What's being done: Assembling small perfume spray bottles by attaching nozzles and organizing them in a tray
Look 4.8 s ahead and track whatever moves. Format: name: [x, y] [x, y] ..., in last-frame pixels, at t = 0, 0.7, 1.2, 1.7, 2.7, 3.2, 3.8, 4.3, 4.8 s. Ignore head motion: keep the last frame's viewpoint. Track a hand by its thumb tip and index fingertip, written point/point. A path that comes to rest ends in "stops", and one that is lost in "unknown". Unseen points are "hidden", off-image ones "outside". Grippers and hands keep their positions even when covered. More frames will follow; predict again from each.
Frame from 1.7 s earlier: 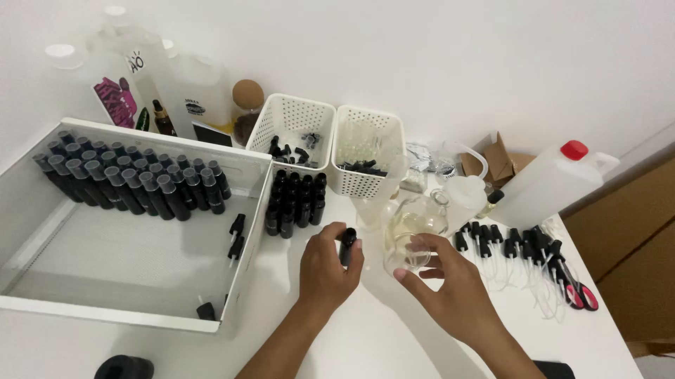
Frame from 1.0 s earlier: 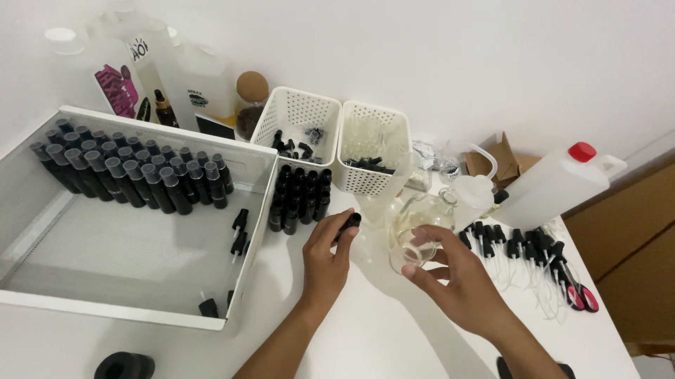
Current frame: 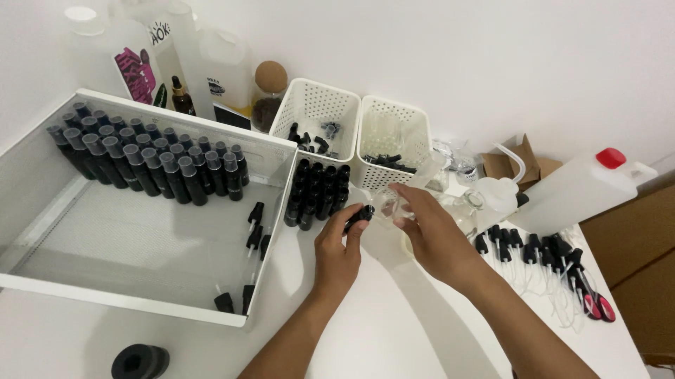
small glass beaker: [392, 205] [390, 205] [390, 205] [391, 204] [389, 202] [387, 204] [413, 246] [436, 282] [460, 316]
left hand: [361, 218]/[359, 203] [364, 221]/[362, 206] [363, 220]/[362, 206] [365, 221]/[362, 207] [365, 222]/[363, 207] [365, 221]/[363, 208] [362, 222]/[362, 209] [351, 221]/[345, 205] [344, 223]/[350, 207]
right hand: [397, 218]/[395, 186] [395, 213]/[384, 184] [398, 212]/[383, 182] [399, 210]/[382, 183] [400, 213]/[380, 185] [403, 216]/[376, 187] [393, 210]/[356, 195] [423, 296]/[447, 260] [468, 332]/[504, 293]

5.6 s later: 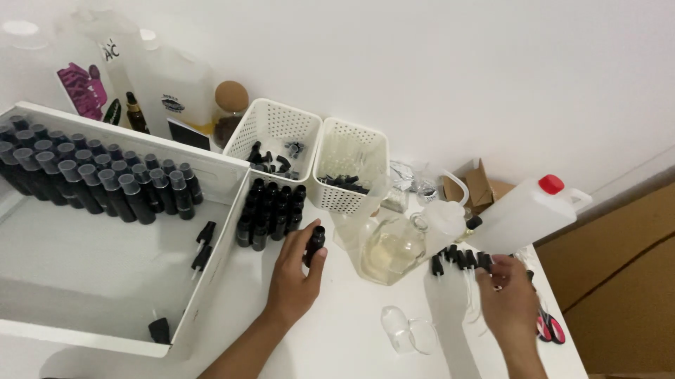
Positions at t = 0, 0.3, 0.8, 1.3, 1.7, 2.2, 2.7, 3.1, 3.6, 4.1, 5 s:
small black perfume bottle: [313, 245] [317, 246] [320, 249] [333, 255] [321, 254] [309, 250] [306, 246] [310, 256] [324, 251] [345, 234] [356, 223]
black spray nozzle with dip tube: [498, 276] [517, 276] [391, 266] [365, 243] [340, 239] [335, 237] [322, 235] [335, 238] [351, 233] [368, 214] [376, 202]
left hand: [321, 250]/[318, 222] [324, 253]/[319, 230] [325, 256]/[324, 233] [331, 263]/[335, 241] [320, 261]/[324, 240] [314, 258]/[314, 236] [308, 247]/[311, 232] [323, 257]/[315, 235] [336, 255]/[329, 227] [356, 232]/[357, 220] [354, 226]/[369, 226]
right hand: [480, 269]/[494, 260] [507, 280]/[523, 270] [396, 272]/[385, 261] [357, 253]/[360, 237] [333, 251]/[336, 236] [321, 235]/[327, 246] [302, 235]/[320, 225] [321, 237]/[344, 260] [336, 228]/[366, 255] [353, 214]/[370, 226] [355, 211]/[359, 211]

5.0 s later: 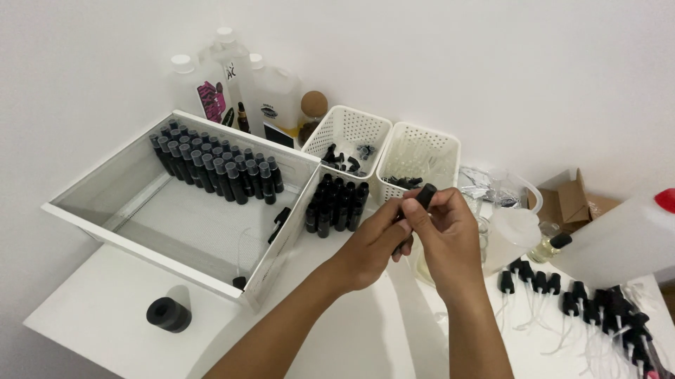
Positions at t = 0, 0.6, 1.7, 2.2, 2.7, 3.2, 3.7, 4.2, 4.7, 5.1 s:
small black perfume bottle: [405, 216] [406, 237] [443, 213] [469, 217] [487, 221] [489, 223] [461, 220] [424, 251] [430, 260] [332, 200]
black spray nozzle with dip tube: [425, 196] [432, 197] [471, 197] [509, 189] [511, 177] [509, 176] [467, 177] [421, 174] [370, 171] [327, 168]
small clear plastic cap: hidden hidden hidden hidden hidden hidden [409, 119] [421, 200] [367, 178] [327, 161]
left hand: [404, 219]/[420, 222] [412, 218]/[430, 224] [443, 219]/[437, 220] [449, 263]/[450, 218] [352, 152]/[358, 147] [360, 155]/[362, 155] [414, 104]/[412, 117] [417, 228]/[427, 219] [428, 250]/[456, 243] [334, 181]/[342, 169]
right hand: [402, 202]/[409, 204] [424, 202]/[415, 203] [458, 201]/[438, 202] [514, 191]/[482, 191] [496, 211]/[519, 185] [497, 209]/[514, 179] [474, 192]/[473, 182] [436, 197]/[403, 230] [442, 233]/[437, 248] [502, 207]/[447, 186]

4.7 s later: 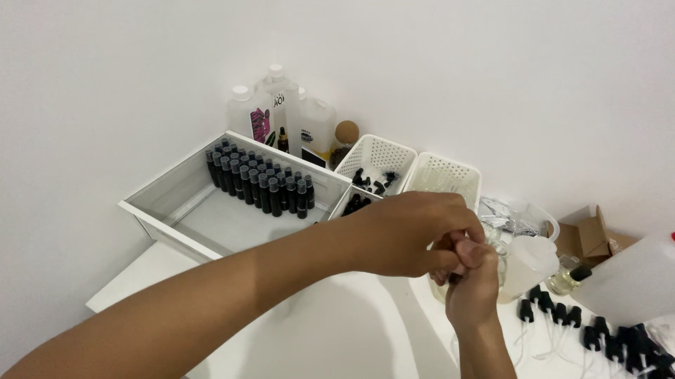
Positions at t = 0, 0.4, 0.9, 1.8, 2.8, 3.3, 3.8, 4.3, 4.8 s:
small black perfume bottle: [451, 274] [366, 212] [283, 210] hidden [286, 203] stops
black spray nozzle with dip tube: [399, 190] [363, 185] hidden hidden [284, 188] stops
small clear plastic cap: [397, 195] [363, 178] hidden hidden [283, 185] stops
glass bottle of pale yellow liquid: [464, 272] [464, 272] [464, 272] [464, 272] [476, 271] [473, 282] [512, 262] [491, 266] [498, 262]
clear plastic graduated cylinder: [447, 231] [447, 231] [447, 231] [447, 231] [448, 234] [434, 246] [438, 244] stops
left hand: [451, 261]/[477, 256] [369, 196]/[376, 186] [278, 201]/[288, 196] [298, 191]/[302, 186] [427, 261]/[424, 248] [416, 269]/[413, 258] stops
right hand: [464, 251]/[458, 264] [520, 225]/[470, 206] [568, 308]/[562, 331] [566, 244]/[572, 246] [462, 295]/[509, 256] [454, 295]/[505, 264] [504, 267]/[521, 254] [469, 272]/[481, 220] [473, 264]/[474, 215]

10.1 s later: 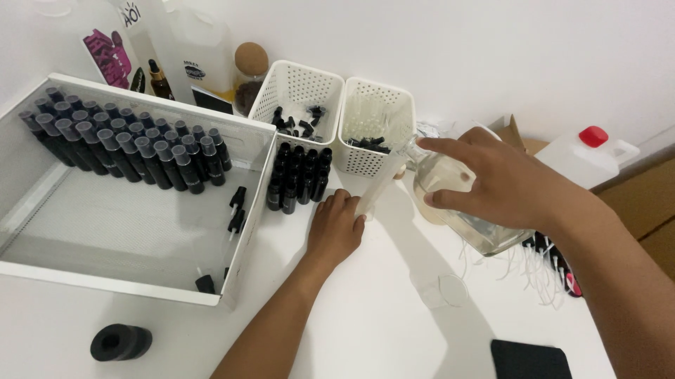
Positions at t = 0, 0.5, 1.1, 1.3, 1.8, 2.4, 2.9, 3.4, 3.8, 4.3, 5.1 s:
glass bottle of pale yellow liquid: [468, 201] [428, 213] [414, 203] [417, 191] stops
plastic squeeze bottle with curved spout: hidden [479, 179] [479, 179] [479, 179] [479, 179] [480, 195] [479, 221] [461, 220] [461, 219] [469, 216] [482, 220]
right hand: [433, 199]/[420, 143] [410, 227]/[443, 180] [412, 221]/[445, 178] [415, 209]/[445, 168] [466, 195]/[529, 188] [458, 206]/[491, 191] [464, 237]/[493, 198] [446, 236]/[475, 203] [445, 231]/[474, 205] [454, 229]/[482, 206] [465, 229]/[496, 205]

